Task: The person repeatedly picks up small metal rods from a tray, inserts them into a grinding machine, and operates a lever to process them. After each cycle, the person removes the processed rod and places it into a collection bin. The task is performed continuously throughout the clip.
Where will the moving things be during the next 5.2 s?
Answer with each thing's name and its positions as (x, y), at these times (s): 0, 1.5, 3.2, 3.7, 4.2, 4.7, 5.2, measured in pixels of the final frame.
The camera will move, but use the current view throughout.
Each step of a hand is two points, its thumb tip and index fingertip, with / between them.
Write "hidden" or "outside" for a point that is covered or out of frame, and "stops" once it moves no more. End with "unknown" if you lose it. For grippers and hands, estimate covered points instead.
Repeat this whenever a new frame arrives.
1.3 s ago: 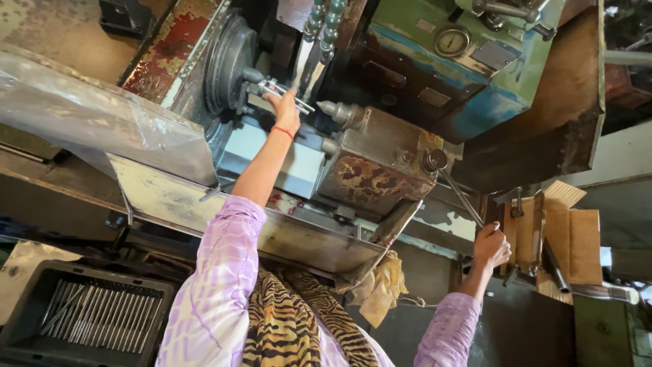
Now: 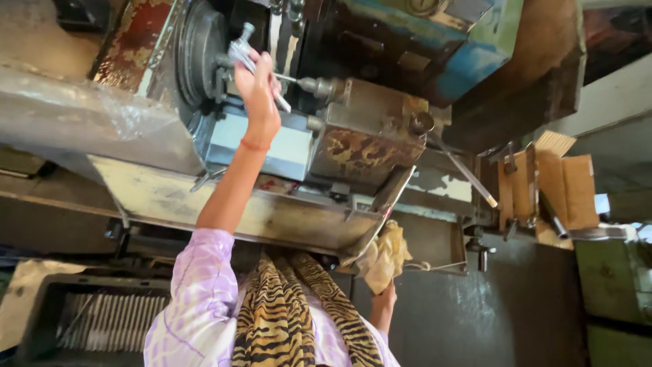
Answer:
small steel rod: (271, 90) (108, 290) (127, 299) (134, 267) (139, 249) (160, 229) (175, 241)
metal ring clamp with screw: (240, 49) (99, 282) (85, 280) (114, 245) (136, 235) (160, 221) (177, 237)
left hand: (265, 56)/(255, 62) (120, 273)/(122, 277) (109, 270)/(107, 277) (136, 242)/(132, 251) (157, 236)/(154, 243) (177, 219)/(171, 220) (189, 223)/(187, 244)

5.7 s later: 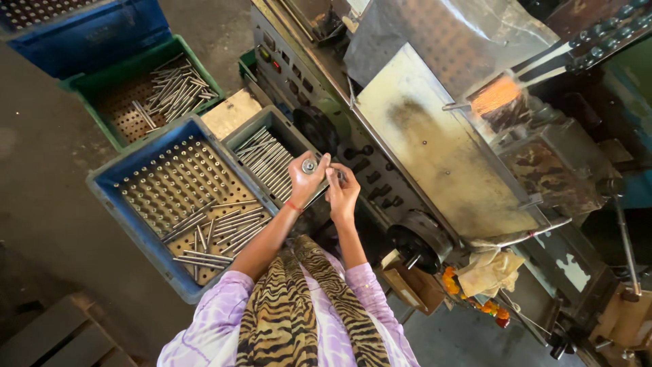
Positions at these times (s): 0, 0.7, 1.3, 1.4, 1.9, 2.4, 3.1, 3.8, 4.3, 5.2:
long steel lever: (626, 243) (626, 243) (626, 243) (626, 243) (626, 243) (626, 243) (626, 243) (626, 243) (626, 243) (596, 267)
small steel rod: (309, 166) (268, 160) hidden hidden hidden hidden hidden hidden hidden hidden
small steel rod: hidden hidden hidden hidden (341, 190) (375, 212) (390, 203) (416, 200) (429, 201) (456, 135)
metal ring clamp with screw: (310, 165) (396, 172) (384, 217) (376, 216) (361, 190) (374, 212) (395, 201) (418, 197) (429, 199) (460, 108)
left hand: (329, 154)/(317, 171) (273, 150)/(269, 149) (227, 216)/(227, 213) (231, 216)/(230, 215) (337, 196)/(343, 179) (373, 221)/(379, 204) (400, 215)/(400, 205) (423, 211)/(425, 204) (436, 213)/(435, 206) (482, 107)/(471, 97)
right hand: (331, 168)/(331, 165) (410, 192)/(409, 190) (394, 233)/(394, 229) (387, 232)/(388, 228) (375, 209)/(374, 203) (393, 220)/(382, 217) (401, 225)/(407, 229) (417, 224)/(425, 233) (436, 243)/(435, 245) (601, 286)/(597, 302)

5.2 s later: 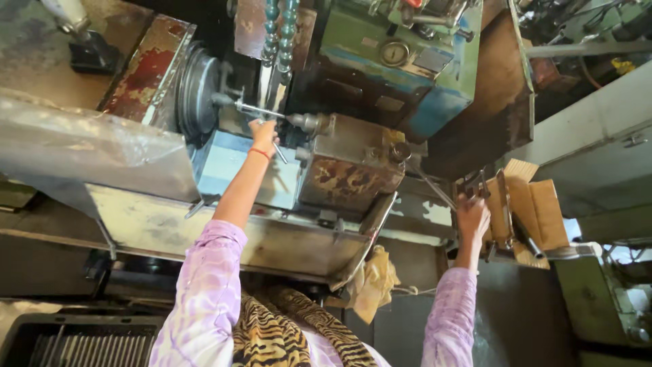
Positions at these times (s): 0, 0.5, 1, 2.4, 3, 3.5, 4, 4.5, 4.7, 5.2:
small steel rod: (262, 110) (260, 125) (264, 130) (214, 196) (151, 291) (157, 286) (168, 292) (169, 289) (159, 268) (139, 279)
small steel rod: (276, 149) (268, 143) (268, 127) (262, 109) (262, 109) hidden hidden hidden hidden hidden
metal ring clamp with screw: (261, 124) (252, 122) (247, 115) (241, 106) hidden hidden hidden hidden hidden hidden
metal ring clamp with screw: (239, 103) (238, 114) (239, 118) (232, 177) (140, 265) (138, 295) (136, 297) (137, 301) (119, 290) (139, 276)
small metal snap gauge: hidden hidden hidden hidden (343, 187) (172, 276) (184, 285) (199, 273) (239, 245) (331, 150)
left hand: (280, 110)/(266, 107) (266, 109)/(255, 104) (265, 106)/(248, 103) (251, 177)/(251, 187) (133, 254)/(151, 264) (127, 277)/(124, 266) (124, 275)/(125, 269) (124, 281)/(135, 271) (87, 275)/(89, 276) (158, 269)/(150, 275)
right hand: (459, 187)/(466, 199) (460, 206)/(458, 219) (466, 206)/(463, 219) (393, 297)/(383, 302) (340, 179)/(344, 187) (168, 280)/(177, 277) (180, 280)/(183, 287) (199, 266)/(205, 273) (248, 237)/(242, 241) (320, 150)/(332, 150)

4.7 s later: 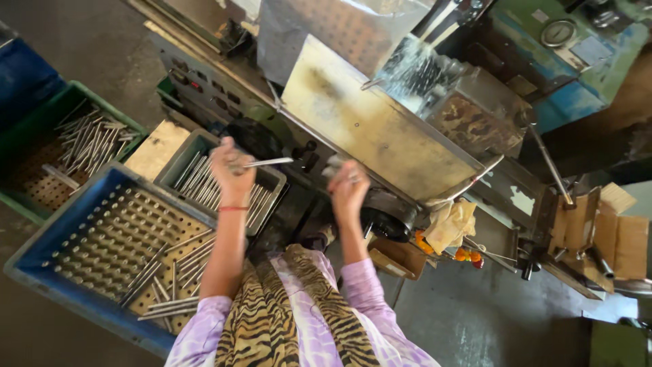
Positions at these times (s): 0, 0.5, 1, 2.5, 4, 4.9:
metal ring clamp with screw: (235, 165) (256, 159) (260, 171) (332, 190) (326, 189) (323, 203)
small metal snap gauge: (337, 167) (440, 120) hidden hidden hidden hidden
left hand: (221, 143)/(221, 144) (270, 161)/(262, 162) (276, 160)/(273, 177) (205, 191)/(202, 188) (331, 199)/(332, 180) (331, 212)/(328, 199)
right hand: (347, 163)/(341, 165) (431, 116)/(441, 120) (289, 175)/(286, 183) (350, 199)/(351, 196) (337, 204)/(340, 198) (348, 207)/(337, 220)

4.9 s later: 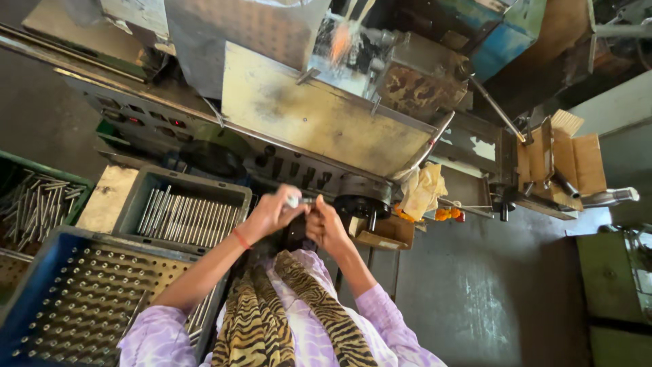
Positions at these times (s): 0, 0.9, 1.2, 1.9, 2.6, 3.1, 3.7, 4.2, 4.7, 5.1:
long steel lever: (497, 108) (497, 108) (497, 108) (497, 108) (486, 126) (479, 139) (481, 131) (484, 128) (488, 131) (491, 117)
small steel rod: (291, 202) (303, 193) (294, 210) (326, 193) (357, 79) (339, 61) (355, 42) (336, 43) (341, 38) (341, 33)
metal ring clamp with screw: hidden hidden hidden hidden hidden (306, 41) (318, 39) (297, 50) stops
metal ring clamp with screw: (294, 201) (306, 190) (308, 174) (338, 161) (343, 57) (325, 44) (339, 28) (316, 36) (318, 32) (318, 27)
left hand: (303, 208)/(297, 196) (325, 194)/(317, 191) (321, 182)/(317, 182) (351, 168)/(344, 170) (354, 53)/(343, 56) (330, 41)/(321, 37) (346, 41)/(330, 30) (324, 40)/(305, 37) (326, 37)/(305, 33) (323, 30)/(305, 31)
right hand: (320, 198)/(314, 214) (330, 206)/(331, 202) (327, 199)/(328, 199) (360, 191)/(375, 200) (496, 129)/(500, 135) (506, 163)/(500, 175) (515, 162)/(506, 174) (513, 164)/(505, 177) (499, 175)/(500, 188) (491, 193)/(501, 197)

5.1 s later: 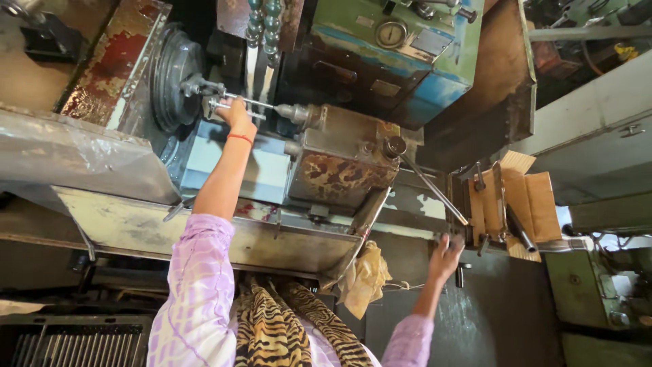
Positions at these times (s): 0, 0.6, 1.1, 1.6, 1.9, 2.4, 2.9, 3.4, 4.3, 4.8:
small steel rod: (240, 110) (214, 204) (119, 277) (146, 279) (130, 299) (115, 315) (118, 311) (58, 317) (107, 318) (88, 343)
metal ring clamp with screw: (213, 103) (206, 176) (119, 268) (117, 287) (110, 304) (86, 317) (80, 325) (57, 308) (108, 315) (92, 338)
small metal snap gauge: hidden hidden (299, 166) (207, 238) (151, 286) (142, 299) (154, 291) (341, 158) hidden hidden
left hand: (240, 79)/(220, 80) (228, 177)/(221, 190) (129, 259)/(138, 265) (98, 270)/(89, 263) (106, 285)/(101, 282) (68, 298)/(66, 307) (43, 310)/(45, 310) (74, 292)/(84, 303) (121, 295)/(129, 312) (102, 313)/(97, 338)
right hand: (446, 236)/(457, 238) (396, 275)/(392, 282) (289, 165)/(307, 174) (206, 231)/(208, 230) (140, 288)/(155, 293) (144, 290)/(147, 300) (154, 290)/(158, 287) (330, 147)/(342, 157) (149, 288)/(152, 301) (125, 299)/(119, 308)

